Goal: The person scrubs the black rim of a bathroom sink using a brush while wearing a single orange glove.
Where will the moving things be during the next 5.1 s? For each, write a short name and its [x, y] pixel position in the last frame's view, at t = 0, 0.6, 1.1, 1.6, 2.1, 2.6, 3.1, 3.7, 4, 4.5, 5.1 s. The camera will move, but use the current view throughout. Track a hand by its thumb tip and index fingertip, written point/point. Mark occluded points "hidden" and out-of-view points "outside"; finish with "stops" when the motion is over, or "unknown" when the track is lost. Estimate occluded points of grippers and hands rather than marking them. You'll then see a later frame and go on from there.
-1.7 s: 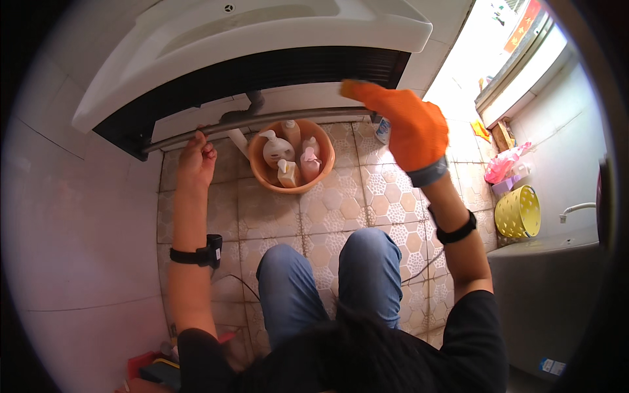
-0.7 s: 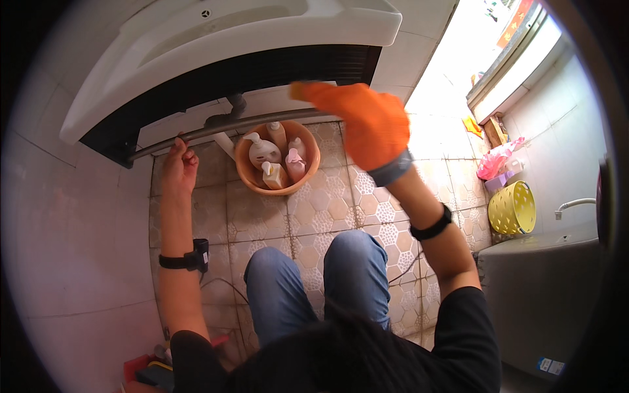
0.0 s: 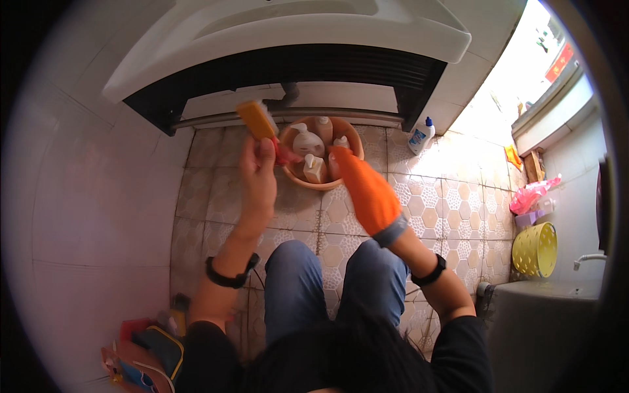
yellow scrub brush with red handle: [262, 127] [263, 100] [264, 98] [261, 99] [248, 101] [291, 95] [316, 95] [304, 93] [295, 92] [261, 96] [270, 94]
left hand: [265, 136]/[275, 138] [255, 102]/[245, 109] [258, 95]/[243, 98] [258, 98]/[240, 106] [245, 95]/[227, 112] [289, 94]/[264, 102] [306, 90]/[283, 104] [300, 87]/[276, 98] [293, 86]/[271, 99] [262, 87]/[241, 102] [272, 84]/[251, 99]
right hand: [356, 183]/[344, 156] [429, 202]/[428, 183] [423, 197]/[423, 178] [429, 195]/[429, 176] [426, 196]/[427, 178] [429, 197]/[430, 178] [437, 198]/[440, 178] stops

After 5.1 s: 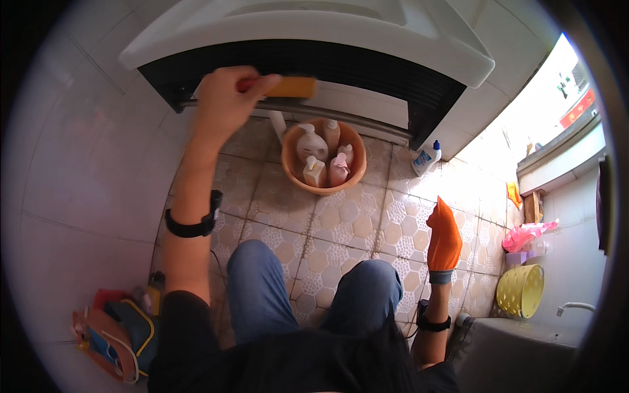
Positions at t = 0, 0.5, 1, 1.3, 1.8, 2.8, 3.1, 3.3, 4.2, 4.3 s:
yellow scrub brush with red handle: [284, 87] [257, 88] [352, 97] [263, 88] [269, 112] [419, 118] [369, 89] [414, 107] [366, 89] [375, 95]
left hand: [287, 77]/[264, 89] [259, 78]/[238, 91] [342, 88]/[314, 95] [261, 79]/[242, 96] [261, 107]/[245, 122] [363, 188]/[362, 174] [328, 182]/[331, 176] [318, 179]/[321, 173] [262, 172]/[263, 162] [263, 173]/[265, 163]
right hand: [433, 221]/[438, 202] [433, 222]/[436, 202] [431, 220]/[433, 199] [433, 219]/[437, 198] [432, 222]/[435, 203] [436, 146]/[435, 136] [404, 113]/[395, 105] [423, 118]/[415, 109] [408, 119]/[398, 110] [411, 120]/[401, 112]

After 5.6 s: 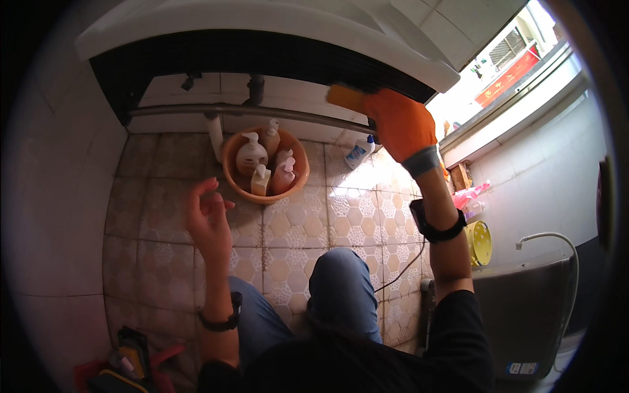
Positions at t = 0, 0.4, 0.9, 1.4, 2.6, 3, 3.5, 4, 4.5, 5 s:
yellow scrub brush with red handle: [351, 99] [374, 110] [376, 106] [329, 92] [392, 113] [219, 79] [399, 95] [153, 58] [312, 54] [289, 50]
left hand: [215, 197]/[212, 184] [207, 202]/[204, 190] [201, 204]/[197, 192] [207, 203]/[203, 190] [170, 223]/[166, 210] [202, 204]/[198, 188] [179, 216]/[176, 201] [177, 221]/[174, 209] [171, 220]/[168, 208] [185, 220]/[182, 208]
right hand: [383, 117]/[376, 108] [397, 122]/[394, 116] [396, 117]/[390, 112] [371, 107]/[360, 98] [410, 125]/[404, 116] [258, 103]/[264, 85] [412, 110]/[412, 107] [191, 71]/[193, 60] [346, 78]/[339, 71] [340, 74]/[329, 66]

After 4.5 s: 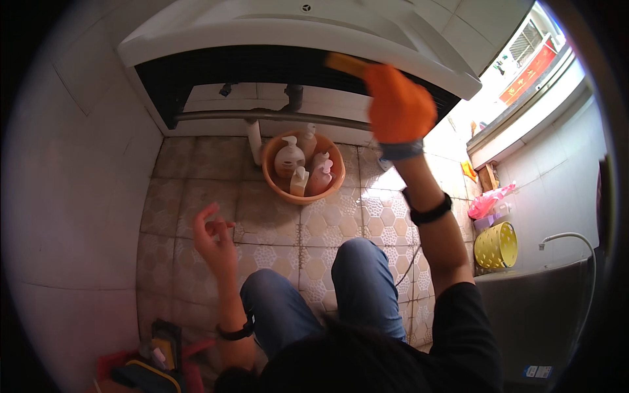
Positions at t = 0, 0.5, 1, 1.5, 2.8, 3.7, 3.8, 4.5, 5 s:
yellow scrub brush with red handle: [351, 67] [331, 63] [384, 79] [348, 66] [385, 80] [393, 78] [392, 77] [172, 74] [366, 87]
left hand: [219, 218]/[216, 207] [232, 218]/[230, 207] [232, 217]/[230, 206] [222, 220]/[219, 209] [217, 226]/[213, 216] [218, 223]/[215, 213] [216, 224]/[214, 213] [204, 241]/[200, 231] [194, 245]/[190, 236]
right hand: [382, 89]/[376, 83] [377, 86]/[368, 79] [391, 85]/[388, 81] [390, 89]/[379, 84] [398, 95]/[392, 88] [403, 92]/[404, 84] [401, 92]/[402, 84] [202, 83]/[201, 75] [383, 106]/[376, 97]

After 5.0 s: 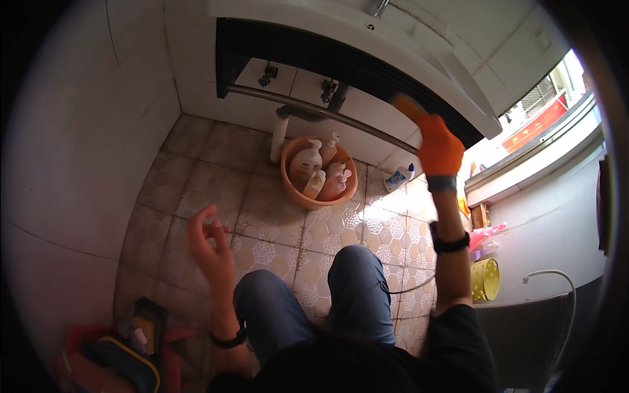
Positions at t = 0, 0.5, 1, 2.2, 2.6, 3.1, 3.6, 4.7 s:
yellow scrub brush with red handle: [411, 110] [230, 54] [447, 142] [339, 64] [211, 82] [254, 122] [438, 166] [432, 173]
left hand: [215, 221]/[214, 210] [218, 217]/[217, 206] [211, 215]/[210, 204] [215, 221]/[213, 208] [205, 239]/[202, 228] [215, 231]/[213, 221] [243, 204]/[243, 194] [312, 197]/[313, 188]
right hand: [422, 129]/[417, 120] [257, 73]/[258, 61] [454, 152]/[450, 145] [363, 85]/[359, 77] [232, 87]/[233, 79] [281, 136]/[276, 126] [444, 177]/[445, 175] [430, 194]/[434, 192]

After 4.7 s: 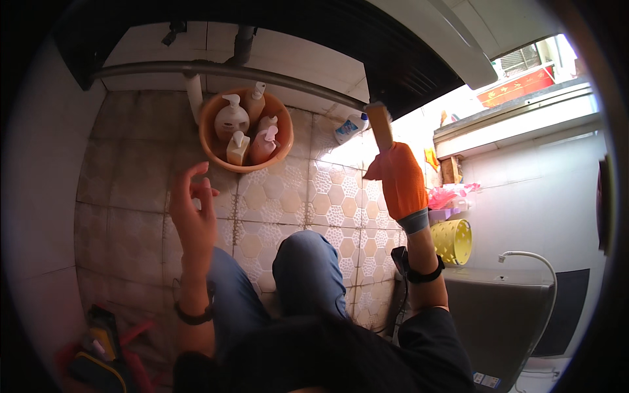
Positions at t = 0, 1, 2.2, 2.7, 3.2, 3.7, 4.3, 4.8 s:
yellow scrub brush with red handle: [381, 130] [402, 96] [434, 143] [386, 123] [377, 94] [380, 101] [393, 29] [392, 49]
left hand: [205, 180]/[205, 167] [153, 211]/[152, 197] [139, 218]/[136, 205] [156, 164]/[149, 143] [136, 82]/[142, 90] [138, 65]/[153, 76] [127, 85]/[130, 99] outside/[152, 38]
right hand: [378, 158]/[383, 156] [399, 133]/[403, 95] [430, 160]/[423, 171] [386, 129]/[379, 145] [361, 127]/[368, 120] [368, 126]/[376, 118] [384, 55]/[378, 47] [393, 71]/[380, 64]

